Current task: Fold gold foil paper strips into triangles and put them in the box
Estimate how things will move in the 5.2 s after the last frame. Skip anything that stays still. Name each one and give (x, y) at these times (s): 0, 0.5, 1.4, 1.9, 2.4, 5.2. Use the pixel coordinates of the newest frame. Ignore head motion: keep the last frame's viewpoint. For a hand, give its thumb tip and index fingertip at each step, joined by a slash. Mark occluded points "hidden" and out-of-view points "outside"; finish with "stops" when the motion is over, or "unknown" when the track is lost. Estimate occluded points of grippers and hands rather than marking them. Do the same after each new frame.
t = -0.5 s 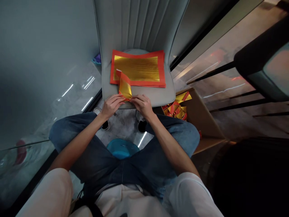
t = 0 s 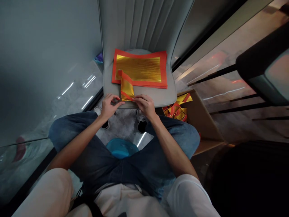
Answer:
folded gold and red foil paper: (127, 89) (126, 88) (127, 89) (127, 88) (128, 89) (130, 76)
left hand: (125, 101)/(120, 100) (124, 99)/(122, 99) (124, 100)/(123, 98) (125, 101)/(124, 100) (124, 102)/(123, 100) (124, 86)/(122, 83)
right hand: (134, 100)/(132, 101) (133, 100)/(132, 100) (133, 101)/(131, 101) (133, 101)/(131, 102) (132, 104)/(132, 106) (141, 138)/(136, 119)

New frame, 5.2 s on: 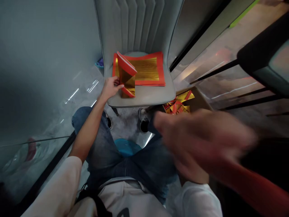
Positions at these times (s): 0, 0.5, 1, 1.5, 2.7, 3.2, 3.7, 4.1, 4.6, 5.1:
folded gold and red foil paper: (128, 77) (125, 83) (128, 90) (126, 92) (127, 89) stops
left hand: (123, 87)/(121, 84) (120, 78)/(120, 79) (121, 87)/(125, 88) (119, 93)/(125, 90) (119, 101)/(124, 100) (121, 100)/(121, 98) (120, 100)/(121, 99) (119, 100)/(121, 97) (122, 97)/(120, 91) (123, 95)/(120, 89)

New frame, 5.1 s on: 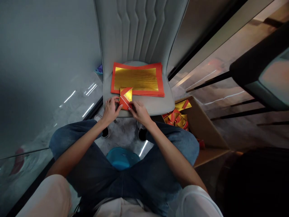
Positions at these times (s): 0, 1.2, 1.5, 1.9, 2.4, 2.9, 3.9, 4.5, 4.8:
left hand: (123, 104)/(119, 98) (122, 104)/(122, 100) (122, 105)/(122, 101) (123, 108)/(126, 103) (123, 109)/(126, 104) (125, 107)/(127, 105) (124, 105)/(127, 103) (121, 105)/(126, 106) (124, 108)/(126, 106)
right hand: (128, 108)/(128, 105) (128, 107)/(125, 104) (127, 108)/(124, 105) (127, 108)/(124, 105) (133, 109)/(129, 106) (130, 108)/(129, 106) (134, 103)/(131, 103) (133, 106)/(131, 105) (134, 106)/(130, 106)

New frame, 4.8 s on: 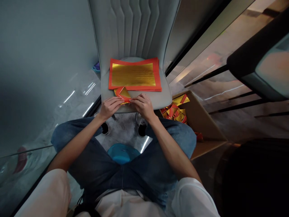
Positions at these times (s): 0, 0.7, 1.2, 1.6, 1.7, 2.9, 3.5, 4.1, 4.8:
left hand: (122, 104)/(124, 102) (122, 103)/(122, 102) (123, 104)/(120, 99) (123, 104)/(122, 104) (124, 104)/(123, 104) (117, 100)/(113, 96) (119, 99)/(116, 101) (118, 98)/(117, 100) (121, 100)/(119, 100)
right hand: (131, 101)/(128, 101) (132, 101)/(129, 100) (132, 101)/(130, 100) (129, 103)/(126, 102) (129, 103)/(125, 102) (129, 107)/(126, 104) (126, 105)/(127, 103) (131, 100)/(129, 100) (130, 100)/(130, 101)

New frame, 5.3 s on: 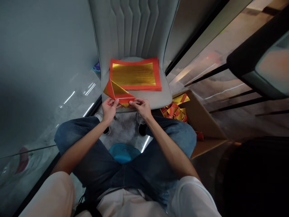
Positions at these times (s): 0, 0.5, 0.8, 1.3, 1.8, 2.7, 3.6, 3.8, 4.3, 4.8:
folded gold and red foil paper: (119, 94) (118, 94) (120, 94) (122, 97) (122, 102) (123, 102) (128, 108) (131, 109) (144, 112) (192, 108)
left hand: (119, 98)/(116, 100) (119, 98)/(115, 99) (121, 98)/(117, 97) (117, 95)/(112, 91) (112, 102)/(116, 101) (121, 112)/(124, 104) (128, 103)/(126, 102) (132, 103)/(131, 103) (143, 102)/(142, 101) (129, 90)/(130, 85)
right hand: (129, 102)/(131, 103) (132, 98)/(131, 99) (134, 97)/(132, 98) (135, 98)/(134, 99) (136, 105)/(130, 104) (123, 116)/(124, 102) (133, 100)/(129, 98) (135, 105)/(134, 103) (149, 108)/(149, 109) (196, 101)/(211, 97)

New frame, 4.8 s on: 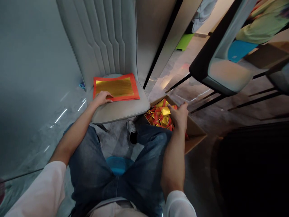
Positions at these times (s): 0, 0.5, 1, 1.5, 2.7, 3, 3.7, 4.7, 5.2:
red-bordered gold foil sheet: (115, 88) (115, 88) (115, 88) (114, 88) (112, 111) (111, 111) (111, 106) (110, 110) (109, 111)
left hand: (113, 101)/(113, 97) (112, 102)/(112, 98) (110, 97)/(111, 96) (111, 99)/(113, 95) (94, 109)/(88, 108) (90, 108)/(88, 110) (89, 110)/(86, 104) (82, 103)/(83, 105) (84, 104)/(86, 103)
right hand: (166, 104)/(177, 100) (154, 102)/(157, 99) (148, 104)/(149, 100) (143, 105)/(143, 103) (128, 112)/(128, 107) (129, 112)/(129, 104) (133, 104)/(135, 99) (133, 100)/(136, 102) (131, 102)/(133, 103)

